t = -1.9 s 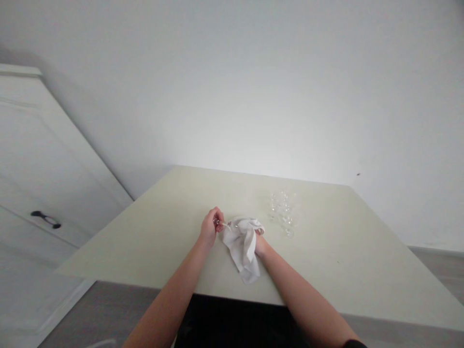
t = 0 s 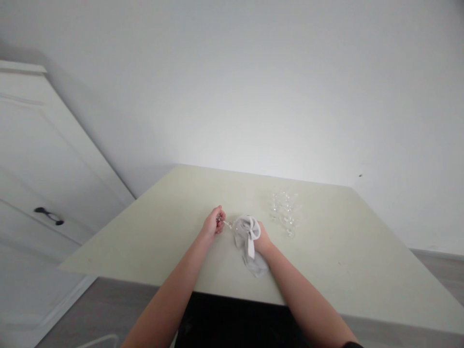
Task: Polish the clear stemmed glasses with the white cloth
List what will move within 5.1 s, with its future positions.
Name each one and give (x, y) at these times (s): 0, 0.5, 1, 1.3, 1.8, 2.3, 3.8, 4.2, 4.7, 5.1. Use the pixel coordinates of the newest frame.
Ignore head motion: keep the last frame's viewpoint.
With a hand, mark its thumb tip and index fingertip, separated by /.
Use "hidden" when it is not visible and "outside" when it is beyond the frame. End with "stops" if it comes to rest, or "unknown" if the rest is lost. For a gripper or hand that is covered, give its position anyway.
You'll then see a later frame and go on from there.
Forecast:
clear stemmed glass: (235, 228) (236, 231) (235, 229) (235, 225) (236, 221) (238, 221) (250, 220) (233, 223) stops
white cloth: (249, 242) (249, 244) (251, 239) (252, 236) (247, 232) (247, 232) (247, 230) (239, 245) stops
left hand: (223, 206)/(223, 220) (227, 209)/(224, 222) (226, 207)/(223, 221) (222, 207)/(221, 218) (228, 211)/(224, 219) (227, 210)/(225, 220) (245, 222)/(239, 237) (238, 220)/(238, 221) (231, 215)/(237, 214) (234, 217)/(240, 213)

